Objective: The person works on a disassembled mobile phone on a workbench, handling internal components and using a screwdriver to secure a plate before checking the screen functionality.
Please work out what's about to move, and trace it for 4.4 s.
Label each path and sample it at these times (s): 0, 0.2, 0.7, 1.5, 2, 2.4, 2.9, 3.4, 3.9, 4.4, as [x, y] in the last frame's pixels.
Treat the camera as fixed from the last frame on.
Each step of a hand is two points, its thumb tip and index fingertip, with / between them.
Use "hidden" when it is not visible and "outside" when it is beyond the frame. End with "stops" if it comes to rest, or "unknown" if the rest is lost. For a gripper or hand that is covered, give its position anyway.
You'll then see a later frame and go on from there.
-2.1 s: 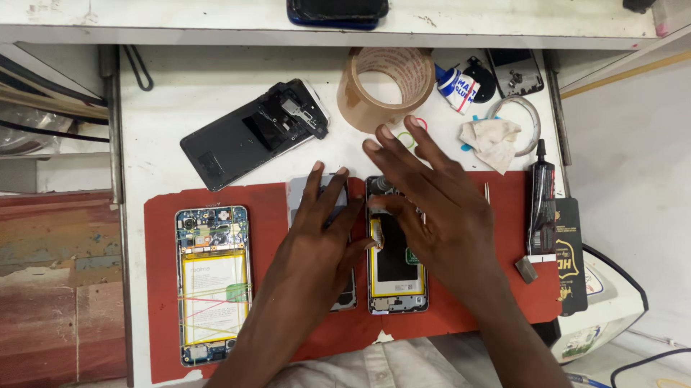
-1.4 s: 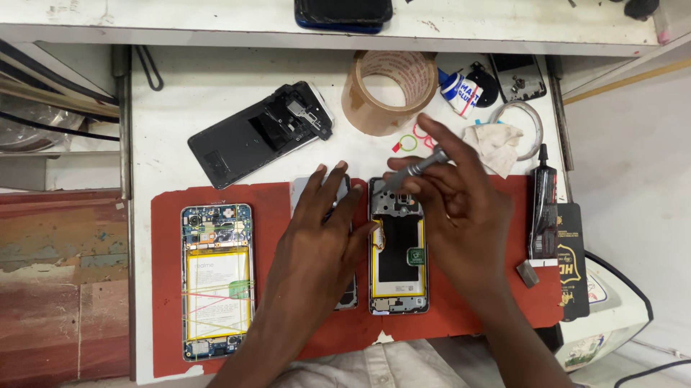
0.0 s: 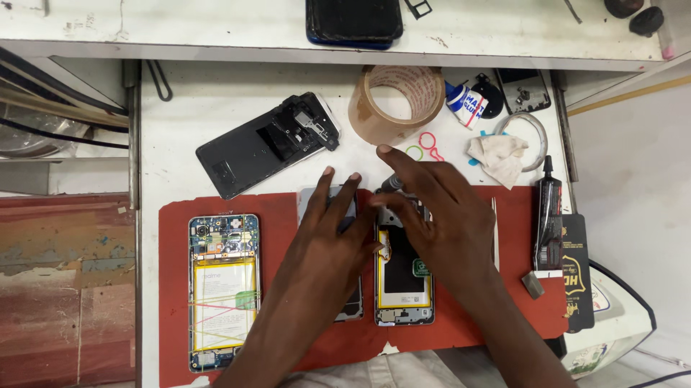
grey metal precision screwdriver: [395, 182] [390, 180] [401, 178] [441, 175] [438, 177] [425, 188] [427, 189] [467, 193] [460, 197] [443, 202]
left hand: [370, 246]/[371, 213] [369, 246]/[371, 211] [371, 249]/[374, 208] [357, 231]/[364, 211] [336, 268]/[338, 252] [344, 258]/[344, 246] [379, 250]/[379, 225] [361, 256]/[383, 221] [339, 261]/[339, 243] [365, 254]/[370, 235]
right hand: [407, 194]/[387, 149] [426, 199]/[380, 152] [434, 190]/[399, 138] [427, 188]/[462, 121] [433, 185]/[448, 136] [454, 198]/[429, 148] [462, 205]/[435, 147] [463, 201]/[500, 149] [465, 203]/[478, 158] [473, 214]/[447, 162]

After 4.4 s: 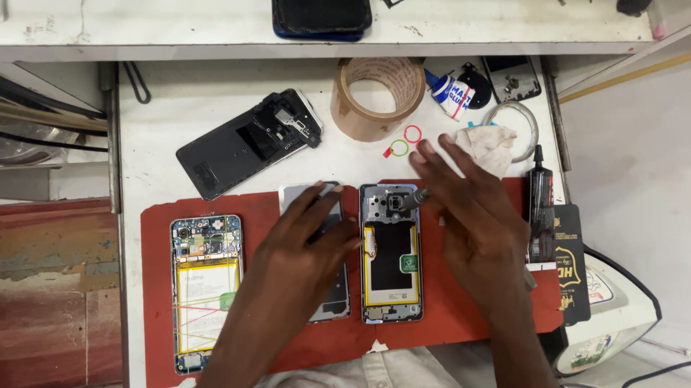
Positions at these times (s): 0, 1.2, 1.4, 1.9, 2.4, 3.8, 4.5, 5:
grey metal precision screwdriver: [422, 195] [449, 162] [441, 165] [434, 166] [429, 168] [433, 168] [445, 184] [428, 200]
left hand: [347, 250]/[351, 231] [339, 251]/[329, 239] [330, 261]/[320, 252] [361, 247]/[353, 229] [365, 251]/[361, 220] [357, 250]/[360, 219] [371, 240]/[379, 216] [377, 249]/[375, 227]
right hand: [455, 206]/[423, 154] [441, 172]/[474, 115] [436, 173]/[464, 118] [460, 178]/[433, 124] [450, 182]/[432, 125] [456, 182]/[440, 128] [449, 190]/[489, 127] [434, 207]/[462, 147]

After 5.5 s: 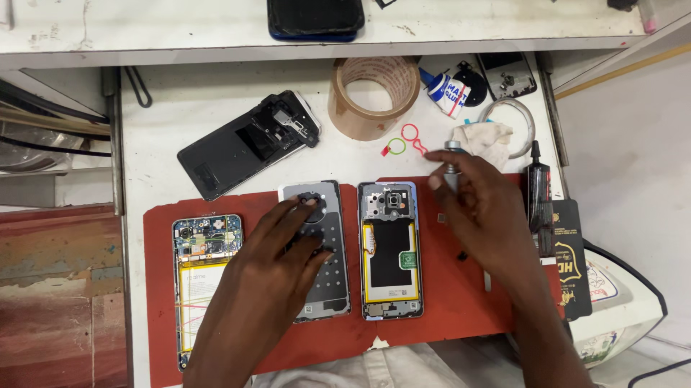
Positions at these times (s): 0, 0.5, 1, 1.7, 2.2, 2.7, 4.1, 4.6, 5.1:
grey metal precision screwdriver: [452, 172] [453, 163] [454, 168] [444, 169] [458, 167] [452, 173] [451, 162] [466, 234] [431, 263]
left hand: [325, 258]/[315, 243] [387, 272]/[387, 235] [380, 275]/[391, 235] [364, 284]/[390, 239] [380, 279]/[387, 241] [375, 280]/[388, 239] [380, 277]/[387, 236] [357, 254]/[386, 218] [386, 201]/[386, 191]
right hand: [436, 186]/[432, 160] [449, 171]/[480, 114] [464, 181]/[476, 123] [451, 182]/[445, 136] [452, 174]/[473, 123] [452, 177]/[466, 137] [435, 179]/[473, 121] [447, 218]/[456, 199] [387, 279]/[414, 231]

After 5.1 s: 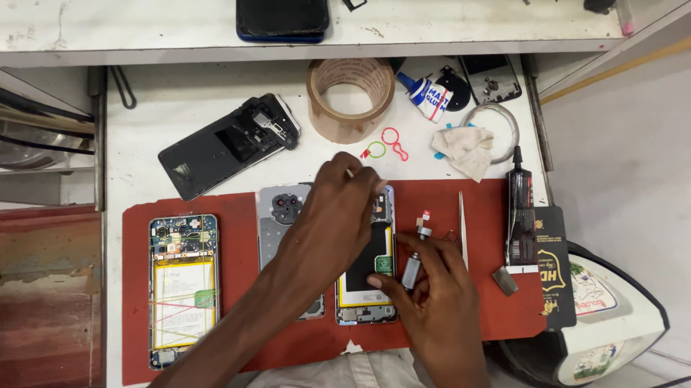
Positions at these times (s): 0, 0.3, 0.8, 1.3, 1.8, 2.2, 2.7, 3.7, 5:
grey metal precision screwdriver: [415, 262] [411, 264] [414, 253] [430, 260] [430, 264] [426, 265] [427, 267] [431, 281] [431, 277]
opened phone with lavender frame: [366, 254] [372, 259] [370, 265] [377, 273] [375, 278] [373, 279] [373, 288] [373, 290] [373, 282]
left hand: [370, 199]/[371, 189] [386, 197]/[391, 185] [387, 209]/[398, 191] [403, 220]/[411, 204] [399, 228]/[405, 208] [396, 223]/[401, 205] [391, 225]/[395, 205] [401, 239]/[404, 218] [402, 239]/[402, 215]
right hand: [371, 278]/[399, 229] [382, 278]/[393, 248] [401, 269]/[393, 252] [407, 285]/[409, 257] [407, 289]/[411, 260] [405, 287]/[410, 260] [410, 290]/[408, 260] [405, 302]/[413, 272] [400, 295]/[411, 263]

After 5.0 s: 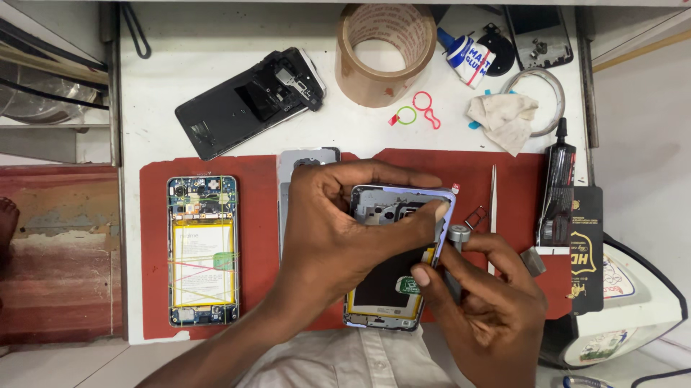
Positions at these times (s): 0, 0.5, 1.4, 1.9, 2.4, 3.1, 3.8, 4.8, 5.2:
grey metal precision screwdriver: [457, 259] [460, 253] [454, 261] [456, 256] [452, 255] [449, 257] [455, 238] [524, 227] [525, 220]
opened phone with lavender frame: [395, 259] [398, 265] [393, 264] [394, 266] [392, 263] [389, 266] [397, 263] [435, 255] [440, 255]
left hand: [434, 216]/[435, 189] [438, 222]/[440, 188] [433, 223]/[425, 197] [434, 227]/[429, 191] [429, 219]/[429, 186] [426, 218]/[424, 191] [432, 244]/[439, 190] [446, 263]/[472, 190] [448, 264]/[469, 192]
right hand: [421, 274]/[436, 241] [429, 276]/[440, 245] [423, 280]/[436, 247] [427, 275]/[437, 246] [424, 273]/[433, 245] [418, 272]/[431, 246] [438, 257]/[439, 229] [479, 219]/[511, 200] [485, 218]/[505, 204]

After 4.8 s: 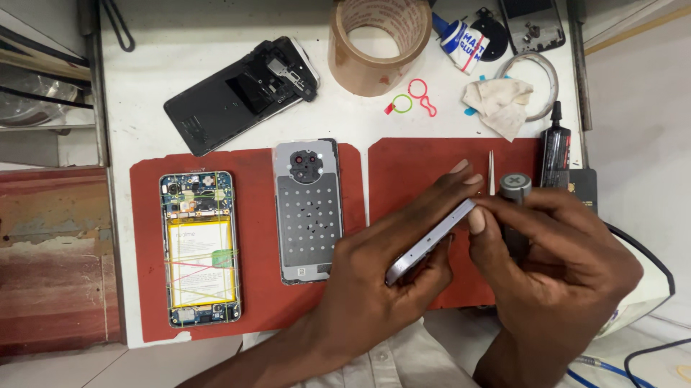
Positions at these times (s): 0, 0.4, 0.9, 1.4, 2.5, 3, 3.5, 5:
grey metal precision screwdriver: [515, 213] [515, 207] [483, 194] [511, 209] [525, 210] [514, 202] [507, 197] [494, 153]
opened phone with lavender frame: [428, 246] [432, 245] [400, 224] [416, 235] [434, 248] [444, 253] [392, 242] [407, 232]
left hand: [439, 253]/[463, 179] [441, 254]/[460, 180] [423, 235]/[430, 159] [443, 245]/[446, 166] [444, 255]/[460, 190] [447, 267]/[467, 197] [433, 233]/[434, 165] [436, 225]/[404, 141]
right hand: [470, 207]/[502, 187] [476, 207]/[495, 192] [449, 194]/[454, 179] [460, 201]/[484, 191] [478, 206]/[501, 196] [483, 212]/[493, 203] [484, 210]/[477, 196] [476, 152]/[529, 116]

